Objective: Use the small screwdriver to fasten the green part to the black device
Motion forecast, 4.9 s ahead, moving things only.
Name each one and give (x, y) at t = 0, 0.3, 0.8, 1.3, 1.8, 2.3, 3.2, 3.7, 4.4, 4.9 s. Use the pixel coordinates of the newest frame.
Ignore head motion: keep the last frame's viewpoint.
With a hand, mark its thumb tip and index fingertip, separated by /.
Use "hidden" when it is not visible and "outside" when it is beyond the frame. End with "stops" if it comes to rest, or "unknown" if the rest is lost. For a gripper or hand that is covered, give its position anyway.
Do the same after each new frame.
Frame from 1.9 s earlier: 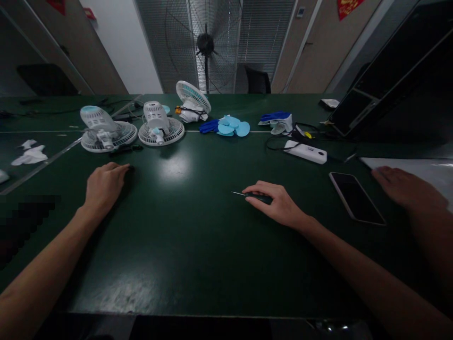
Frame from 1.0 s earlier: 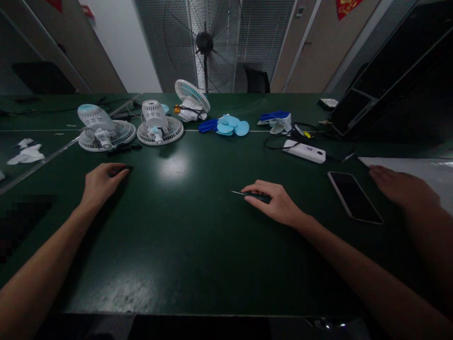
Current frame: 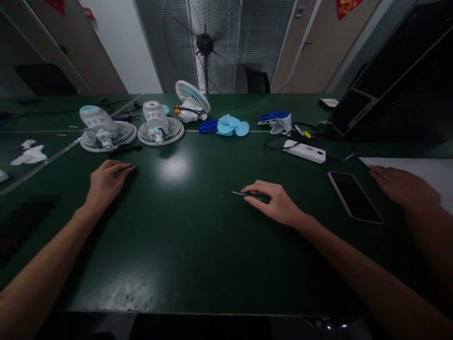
small black device: (127, 170) (126, 171) (125, 171) (128, 171) (133, 170) (132, 169) (132, 170) (133, 170) (169, 179) (222, 207)
left hand: (132, 170)/(131, 167) (130, 170)/(132, 166) (131, 170)/(129, 162) (134, 173)/(131, 169) (130, 170)/(128, 165) (131, 173)/(130, 167) (132, 171)/(129, 167) (131, 172)/(131, 165) (174, 182)/(174, 177) (229, 212)/(232, 207)
right hand: (249, 199)/(242, 192) (249, 200)/(242, 192) (249, 199)/(242, 192) (249, 199)/(242, 192) (249, 199)/(243, 192) (249, 200)/(243, 192) (249, 200)/(243, 192) (249, 200)/(243, 192) (249, 201)/(242, 193) (251, 209)/(244, 203)

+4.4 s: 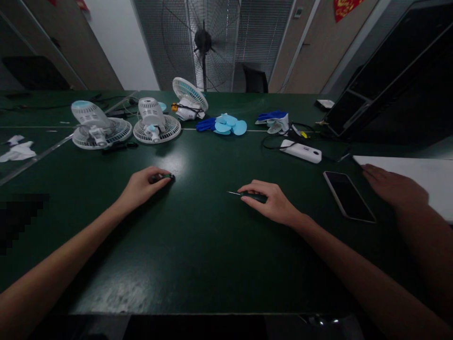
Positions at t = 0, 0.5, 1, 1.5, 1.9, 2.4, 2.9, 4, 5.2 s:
small black device: (165, 178) (219, 206) (216, 206) (217, 206) (218, 207) (219, 208) (175, 190) (158, 182) (118, 175)
left hand: (170, 180)/(171, 175) (226, 212)/(229, 206) (224, 210)/(228, 206) (225, 211)/(229, 206) (225, 212)/(230, 207) (224, 214)/(231, 206) (179, 192)/(183, 186) (164, 185)/(166, 180) (113, 173)/(115, 167)
right hand: (246, 200)/(239, 192) (248, 208)/(240, 202) (244, 209)/(237, 203) (246, 209)/(239, 204) (240, 208)/(233, 202) (248, 201)/(241, 195) stops

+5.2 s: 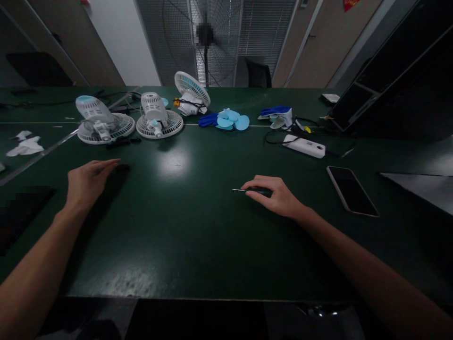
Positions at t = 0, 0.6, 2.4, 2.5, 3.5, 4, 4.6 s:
small screwdriver: (256, 190) (256, 190) (255, 191) (255, 191) (253, 192) (253, 198) (252, 200)
small black device: (122, 169) (122, 169) (121, 169) (121, 169) (182, 185) (219, 201) (216, 201)
left hand: (117, 167)/(119, 161) (123, 168)/(122, 162) (127, 171)/(123, 166) (127, 171)/(123, 166) (190, 189)/(191, 178) (225, 208)/(230, 194) (225, 206)/(225, 201)
right hand: (250, 194)/(242, 189) (250, 195)/(243, 189) (249, 195)/(243, 190) (249, 195)/(243, 190) (248, 197)/(240, 192) (247, 202)/(239, 198) (245, 203)/(238, 200)

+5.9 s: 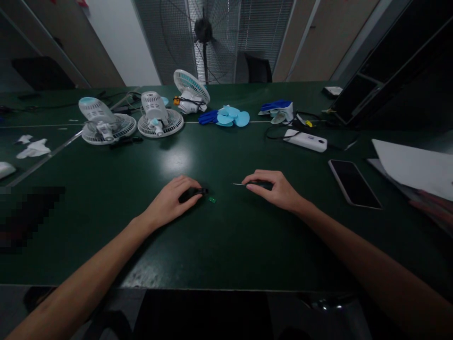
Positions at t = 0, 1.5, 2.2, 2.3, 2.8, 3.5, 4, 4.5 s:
small black device: (195, 193) (130, 177) stops
left hand: (199, 197)/(202, 191) (124, 179)/(127, 174) (125, 177)/(123, 170) (127, 177)/(126, 170) (122, 173)/(124, 167) (117, 173)/(119, 165) (113, 175)/(116, 167) (121, 174)/(119, 166)

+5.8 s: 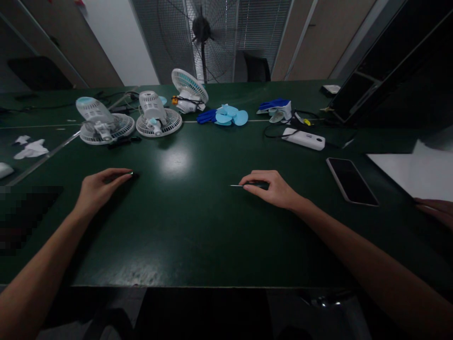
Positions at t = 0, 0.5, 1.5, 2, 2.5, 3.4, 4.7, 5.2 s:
small black device: (132, 177) (132, 176) (149, 180) (219, 192) stops
left hand: (131, 177)/(129, 171) (132, 178)/(130, 172) (154, 181)/(153, 176) (226, 197)/(229, 193) stops

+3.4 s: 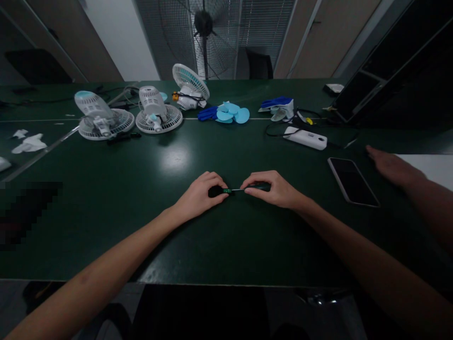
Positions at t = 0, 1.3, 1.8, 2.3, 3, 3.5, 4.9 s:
small screwdriver: (255, 187) (258, 180) (255, 188) (254, 187) (249, 194) (249, 194) (249, 198)
right hand: (247, 193)/(241, 189) (251, 183)/(246, 181) (247, 192)/(242, 190) (248, 189)/(243, 188) (242, 194)/(237, 192) (242, 195)/(240, 195) (243, 198)/(238, 199)

